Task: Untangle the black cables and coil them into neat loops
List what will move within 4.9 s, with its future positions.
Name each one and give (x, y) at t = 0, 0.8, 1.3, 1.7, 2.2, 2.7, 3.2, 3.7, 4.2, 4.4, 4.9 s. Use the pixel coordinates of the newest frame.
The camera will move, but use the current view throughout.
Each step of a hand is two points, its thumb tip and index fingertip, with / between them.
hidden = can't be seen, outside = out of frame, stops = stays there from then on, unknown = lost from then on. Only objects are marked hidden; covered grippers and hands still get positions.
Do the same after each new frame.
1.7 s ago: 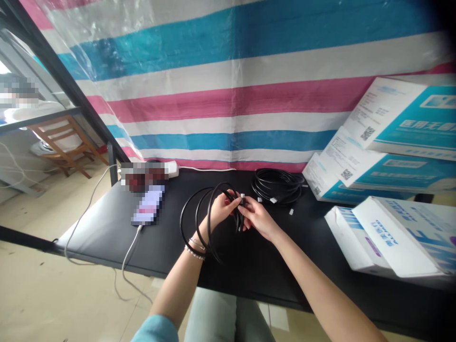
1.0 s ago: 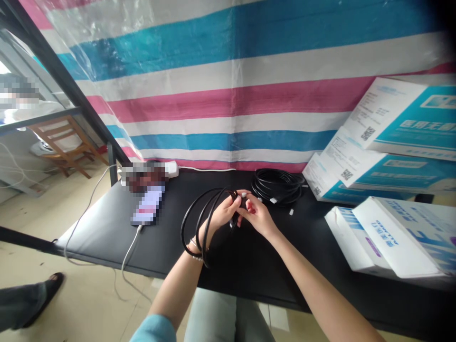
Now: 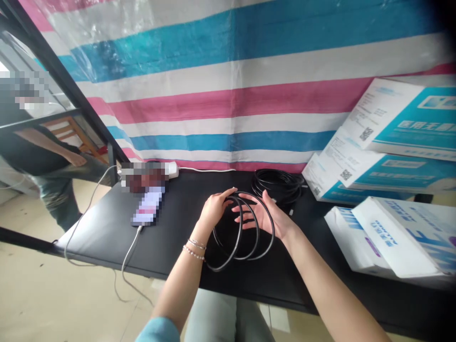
left hand: (230, 201)/(236, 189) (229, 200)/(233, 188) (229, 203)/(225, 191) (227, 204)/(230, 194) (228, 204)/(232, 194) (230, 206)/(231, 204) (235, 206)/(229, 207) (237, 204)/(230, 203) (238, 208)/(233, 212) (238, 207)/(233, 212) (228, 194)/(238, 207)
right hand: (262, 188)/(239, 196) (253, 202)/(237, 197) (244, 210)/(244, 197) (250, 207)/(243, 199) (252, 206)/(246, 197) (252, 206)/(245, 198) (251, 205)/(242, 198) (247, 203)/(246, 205) (246, 206)/(247, 214) (246, 207)/(243, 207) (248, 206)/(241, 204)

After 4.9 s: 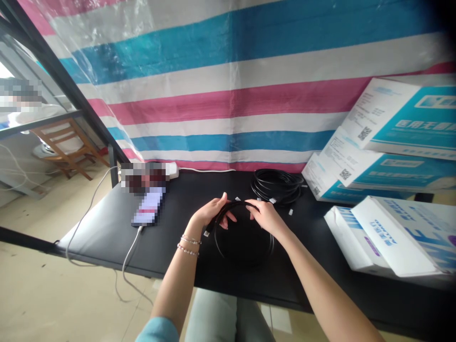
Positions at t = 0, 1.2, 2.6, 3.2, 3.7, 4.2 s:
black cable: (244, 233) (243, 233) (243, 222) (235, 198) (239, 201) (240, 201)
left hand: (228, 194)/(237, 207) (233, 209)/(239, 204) (236, 198)/(226, 200) (223, 186)/(213, 193) (226, 192)/(220, 189) (225, 192)/(221, 192)
right hand: (247, 206)/(241, 204) (248, 205)/(240, 199) (252, 200)/(263, 208) (256, 193)/(258, 200) (257, 191)/(253, 191) (258, 193)/(257, 186)

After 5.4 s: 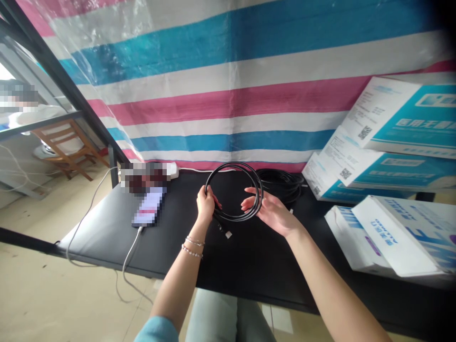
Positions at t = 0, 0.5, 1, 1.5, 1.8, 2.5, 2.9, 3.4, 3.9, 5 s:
black cable: (234, 192) (238, 192) (232, 185) (237, 181) (239, 183) (225, 182) (218, 181) stops
left hand: (212, 184)/(212, 193) (219, 183)/(216, 197) (211, 183)/(214, 198) (222, 185)/(221, 196) (228, 194)/(227, 196) (219, 191)/(216, 193) (208, 188)/(202, 190) (208, 191)/(199, 189) (210, 199)/(211, 187) (217, 199)/(218, 195)
right hand: (261, 199)/(247, 191) (255, 196)/(257, 204) (236, 209)/(238, 209) (242, 201)/(247, 203) (245, 199)/(251, 202) (247, 200)/(251, 191) (249, 199)/(250, 191) (249, 198)/(251, 192) (250, 198)/(251, 194) (260, 194)/(261, 191)

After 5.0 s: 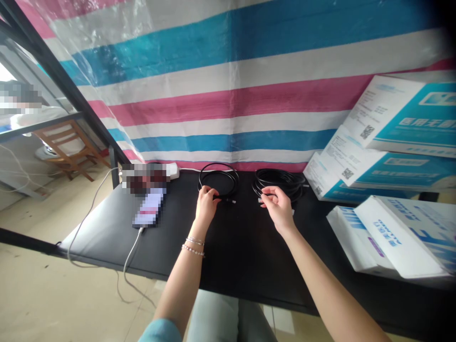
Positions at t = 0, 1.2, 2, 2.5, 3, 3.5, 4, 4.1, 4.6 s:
black cable: (277, 183) (277, 183) (276, 183) (276, 183) (278, 183) (284, 178) (282, 175) (276, 178) (253, 190)
left hand: (218, 199)/(219, 195) (220, 200)/(216, 198) (218, 194)/(217, 195) (218, 195)/(218, 197) (219, 194)/(219, 194) (219, 192)/(219, 193) (225, 190)/(228, 194) (227, 188)/(232, 193) (235, 194)/(235, 191)
right hand: (261, 194)/(262, 191) (276, 192)/(272, 185) (272, 198)/(270, 191) (271, 198)/(271, 195) (272, 194)/(272, 194) (293, 182)/(291, 181) (296, 183)/(292, 181) (286, 186)/(283, 183) (255, 205)/(258, 205)

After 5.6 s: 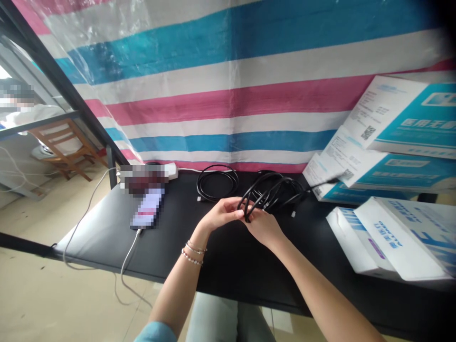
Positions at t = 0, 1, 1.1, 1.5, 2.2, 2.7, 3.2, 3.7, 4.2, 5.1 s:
black cable: (269, 193) (260, 187) (259, 187) (251, 181) (244, 178) (247, 181) (258, 194) (258, 213) (255, 214) (250, 232)
left hand: (246, 215)/(254, 208) (256, 208)/(249, 209) (255, 207)/(247, 208) (244, 199)/(238, 201) (228, 190)/(224, 194) (229, 197)/(225, 199) (234, 217)/(232, 215) (238, 246)/(236, 247) (236, 250)/(244, 248) (240, 197)/(243, 192)
right hand: (243, 214)/(241, 214) (250, 212)/(251, 215) (249, 211)/(251, 214) (246, 208)/(245, 208) (282, 187)/(294, 186) (279, 185)/(285, 183) (297, 184)/(281, 176) (263, 196)/(261, 188) (265, 191)/(259, 193) (247, 203)/(241, 208)

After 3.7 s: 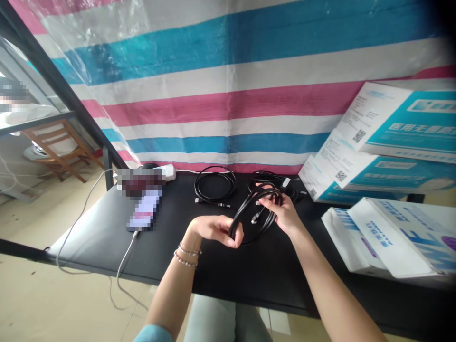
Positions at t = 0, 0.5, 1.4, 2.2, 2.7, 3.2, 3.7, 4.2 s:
black cable: (255, 214) (252, 215) (247, 233) (259, 235) (258, 238) (237, 236) stops
left hand: (235, 247)/(234, 248) (233, 250)/(241, 249) (238, 198)/(240, 194) (229, 194)/(230, 202) (234, 196)/(234, 204) (234, 197)/(234, 199) (237, 204)/(234, 198) (235, 212)/(235, 194)
right hand: (260, 197)/(258, 189) (261, 193)/(256, 194) (244, 204)/(238, 209) (241, 207)/(235, 212) (238, 209)/(233, 216) (243, 205)/(243, 213) (244, 208)/(244, 208) (243, 214)/(238, 201)

